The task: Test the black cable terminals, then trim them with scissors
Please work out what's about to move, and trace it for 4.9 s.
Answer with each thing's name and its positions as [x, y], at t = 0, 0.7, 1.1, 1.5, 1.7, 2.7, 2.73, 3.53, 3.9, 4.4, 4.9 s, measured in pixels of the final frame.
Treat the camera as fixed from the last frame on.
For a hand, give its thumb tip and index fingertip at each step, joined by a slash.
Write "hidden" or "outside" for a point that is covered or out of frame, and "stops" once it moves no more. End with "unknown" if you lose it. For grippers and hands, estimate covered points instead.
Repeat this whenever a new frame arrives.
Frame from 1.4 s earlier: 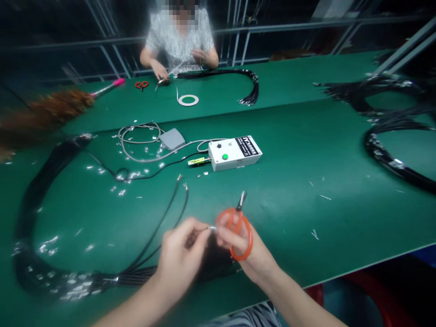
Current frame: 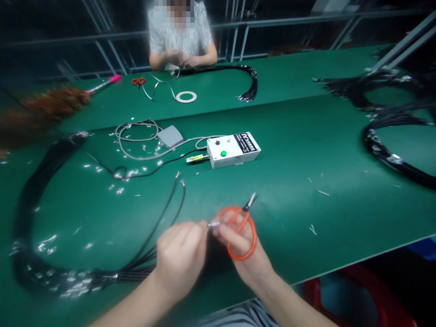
orange-handled scissors: [239, 228] [236, 234] [225, 241] [231, 236] [232, 235] [234, 214] [232, 215] [237, 218] [234, 228] [215, 225] [215, 224]
black cable with metal terminal: [208, 225] [199, 215] [200, 217] [201, 217] [202, 218] [204, 221] [203, 221] [204, 220] [203, 221] [185, 215] [186, 215]
left hand: [202, 230]/[207, 240] [200, 217]/[201, 219] [202, 218]/[199, 226] [203, 218]/[200, 226] [204, 219]/[201, 227] [208, 225]/[210, 234] [209, 227]/[211, 239] [207, 219]/[208, 229] [201, 225]/[210, 213] [184, 214]/[190, 205] [184, 215]/[192, 206]
right hand: [216, 227]/[223, 223] [219, 236]/[230, 233] [207, 248]/[226, 244] [211, 249]/[232, 244] [212, 246]/[234, 246] [206, 214]/[221, 214] [205, 213]/[219, 213] [210, 214]/[226, 216] [210, 218]/[223, 224] [201, 225]/[216, 223] [201, 224]/[215, 220]

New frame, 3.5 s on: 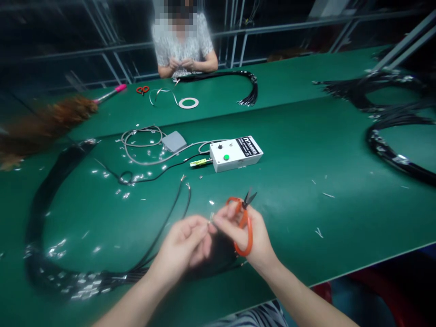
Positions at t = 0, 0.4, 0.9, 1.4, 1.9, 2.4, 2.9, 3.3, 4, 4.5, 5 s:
orange-handled scissors: [242, 221] [239, 230] [220, 228] [220, 227] [218, 226] [222, 225] [261, 208] [301, 206] [273, 218] [251, 235] [249, 226]
black cable with metal terminal: [209, 223] [208, 224] [190, 218] [191, 218] [193, 220] [193, 218] [182, 187] [167, 190] [167, 190] hidden hidden
left hand: [212, 222]/[214, 232] [207, 228]/[215, 216] [190, 217]/[196, 208] [190, 218]/[197, 209] [194, 219]/[200, 210] [194, 216]/[199, 208] [177, 201]/[180, 190] [197, 241]/[190, 213] [204, 253]/[209, 255] [213, 234]/[214, 237] [217, 232]/[221, 240]
right hand: [216, 217]/[231, 219] [216, 221]/[228, 226] [206, 228]/[221, 226] [206, 227]/[220, 223] [206, 223]/[218, 222] [208, 218]/[221, 225] [262, 188]/[241, 204] [333, 199]/[274, 178] [275, 203]/[248, 203] [239, 223]/[229, 225] [225, 217]/[231, 218]

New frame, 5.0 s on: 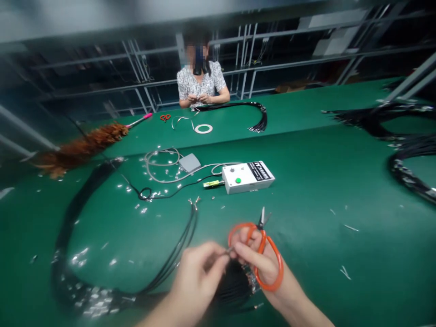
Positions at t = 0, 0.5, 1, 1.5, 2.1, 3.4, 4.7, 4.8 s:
orange-handled scissors: [258, 252] [260, 256] [249, 257] [253, 248] [253, 249] [254, 258] [247, 257] [247, 257]
black cable with metal terminal: [228, 252] [226, 251] [221, 249] [227, 254] [222, 249] [215, 241] stops
left hand: [227, 256]/[230, 265] [222, 255]/[225, 263] [221, 251]/[221, 271] [226, 256]/[227, 263] [226, 249]/[224, 266] [218, 239]/[220, 249] [220, 242]/[218, 252] [220, 243]/[218, 254]
right hand: [235, 240]/[241, 242] [236, 251]/[242, 249] [231, 249]/[236, 248] [232, 240]/[237, 240] [231, 243]/[235, 243] [232, 251]/[244, 252] [229, 266]/[254, 266] [229, 266]/[254, 268]

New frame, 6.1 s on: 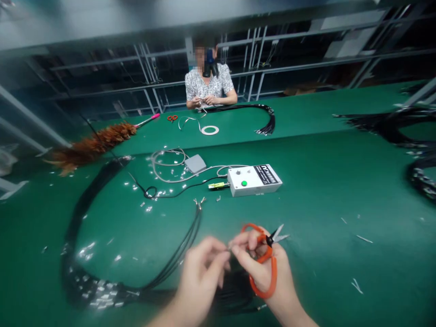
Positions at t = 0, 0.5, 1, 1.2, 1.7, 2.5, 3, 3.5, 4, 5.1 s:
orange-handled scissors: [265, 254] [252, 233] [259, 245] [258, 248] [250, 264] [235, 256] [235, 259] [277, 241] [241, 283] [280, 253]
black cable with metal terminal: [228, 250] [225, 248] [228, 245] [225, 242] [222, 245] [212, 247] [213, 246] [229, 245] [194, 207] [194, 207]
left hand: [230, 249]/[228, 258] [227, 245]/[227, 256] [229, 246]/[230, 258] [226, 243]/[227, 253] [221, 246]/[223, 236] [214, 244]/[218, 234] [216, 245]/[218, 234] [210, 245]/[215, 239] [182, 254]/[195, 243] [208, 285]/[212, 292]
right hand: [231, 244]/[249, 250] [237, 225]/[243, 225] [231, 237]/[248, 241] [229, 240]/[246, 243] [227, 246]/[239, 253] [221, 253]/[235, 253] [224, 249]/[237, 257] [280, 223]/[267, 245] [231, 275]/[230, 270] [277, 235]/[265, 248]

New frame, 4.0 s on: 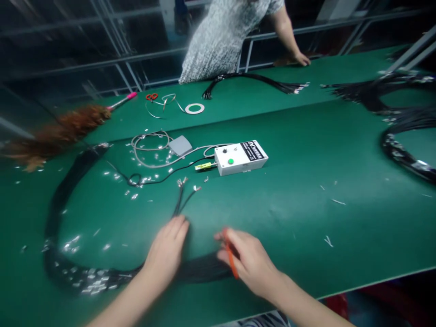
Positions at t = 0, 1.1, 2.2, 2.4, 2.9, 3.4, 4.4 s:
orange-handled scissors: [230, 253] [265, 223] [247, 224] [243, 231] [247, 228] stops
black cable with metal terminal: hidden hidden [222, 232] [218, 230] [219, 231] [219, 229] [214, 219]
left hand: [174, 235]/[186, 223] [200, 258]/[203, 264] [221, 233]/[222, 239] [218, 230]/[217, 240] [213, 235]/[219, 241] [213, 233]/[218, 238] [215, 220]/[213, 227]
right hand: [220, 247]/[219, 243] [262, 207]/[252, 220] [229, 224]/[242, 226] [225, 231]/[236, 233] [230, 225]/[239, 226] [231, 229]/[240, 229] [224, 231]/[236, 226]

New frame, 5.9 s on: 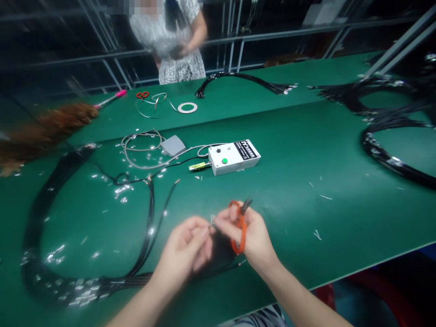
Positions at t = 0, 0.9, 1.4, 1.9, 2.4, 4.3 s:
orange-handled scissors: [240, 223] [225, 230] [221, 228] [221, 230] [221, 231] [257, 212]
black cable with metal terminal: [211, 225] [194, 219] [196, 220] [196, 222] [197, 223] hidden
left hand: [214, 224]/[212, 233] [195, 218]/[200, 209] [199, 219]/[203, 211] [200, 220]/[203, 211] [199, 219]/[202, 211] [193, 250]/[191, 254]
right hand: [215, 222]/[234, 221] [212, 228]/[227, 225] [206, 227]/[222, 223] [207, 225]/[220, 225] [209, 224]/[221, 231] [255, 196]/[238, 200]

